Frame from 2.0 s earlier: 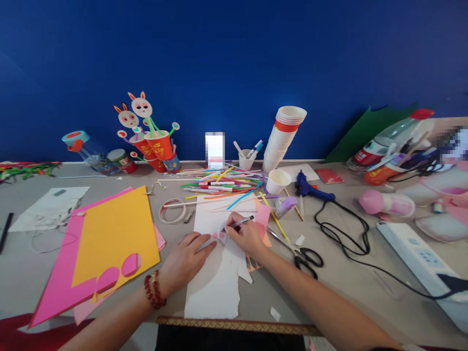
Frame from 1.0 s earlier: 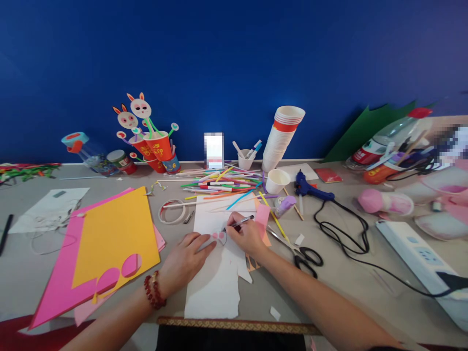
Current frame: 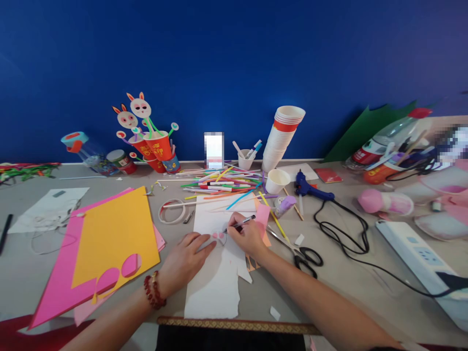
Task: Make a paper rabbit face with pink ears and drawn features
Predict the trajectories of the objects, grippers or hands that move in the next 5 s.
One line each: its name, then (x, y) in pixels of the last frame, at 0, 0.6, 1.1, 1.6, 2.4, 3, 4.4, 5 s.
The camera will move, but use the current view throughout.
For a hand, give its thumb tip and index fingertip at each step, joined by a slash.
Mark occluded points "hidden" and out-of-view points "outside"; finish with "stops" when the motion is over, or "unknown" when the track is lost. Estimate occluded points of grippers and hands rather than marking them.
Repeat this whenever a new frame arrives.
black gel pen: (239, 224) (241, 223) (242, 224) (240, 227) (274, 244) (281, 253) (348, 336) (350, 341)
clear pen cap: (187, 216) (187, 216) (187, 216) (187, 216) (192, 217) (228, 246) (271, 337) hidden
left hand: (202, 253)/(215, 244) (202, 252)/(216, 244) (203, 252)/(216, 243) (202, 252)/(216, 243) (189, 217)/(189, 217) (225, 247)/(230, 244) (277, 346)/(266, 337) outside
right hand: (231, 228)/(231, 231) (231, 228)/(232, 230) (233, 227)/(233, 230) (227, 225)/(223, 224) (256, 242)/(256, 245) (262, 248)/(257, 251) (316, 312)/(280, 339) (332, 327)/(307, 345)

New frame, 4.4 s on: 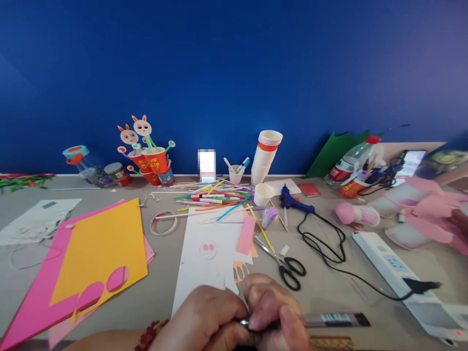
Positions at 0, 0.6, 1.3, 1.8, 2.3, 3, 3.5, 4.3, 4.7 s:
black gel pen: (307, 321) (304, 320) (341, 346) (287, 314) (266, 288) (248, 318) (168, 205) hidden hidden
clear pen cap: (244, 323) hidden hidden (228, 323) (229, 303) hidden hidden hidden hidden
left hand: (249, 333)/(244, 333) outside outside (240, 332)/(231, 341) (246, 313)/(230, 313) (256, 346)/(245, 330) (167, 211)/(162, 211) (196, 196)/(201, 200) (199, 194)/(202, 195)
right hand: (283, 301)/(254, 330) (284, 301)/(273, 328) (318, 333)/outside (266, 302)/(264, 325) (278, 253)/(262, 268) (320, 269)/(305, 326) (260, 244)/(254, 251) (254, 254)/(251, 263) (256, 251)/(253, 260)

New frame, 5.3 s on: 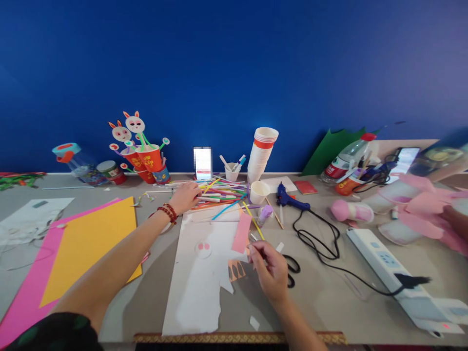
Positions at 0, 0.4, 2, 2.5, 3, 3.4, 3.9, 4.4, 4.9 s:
white marker with black tip: hidden (208, 197) (250, 280) (235, 291) (250, 296) (237, 253) (233, 252) stops
white paper sheet with torn edge: (199, 269) (199, 269) (199, 269) (199, 269) (214, 281) stops
left hand: (200, 197)/(199, 198) (198, 198)/(199, 198) (220, 280)/(210, 280) (194, 215)/(190, 220) (193, 266)/(204, 252) (204, 240)/(208, 240) (210, 253)/(203, 253) stops
right hand: (253, 248)/(249, 255) (249, 248)/(247, 256) (235, 271)/(226, 278) (223, 287)/(210, 270) (239, 292)/(227, 281) (225, 257)/(220, 259) stops

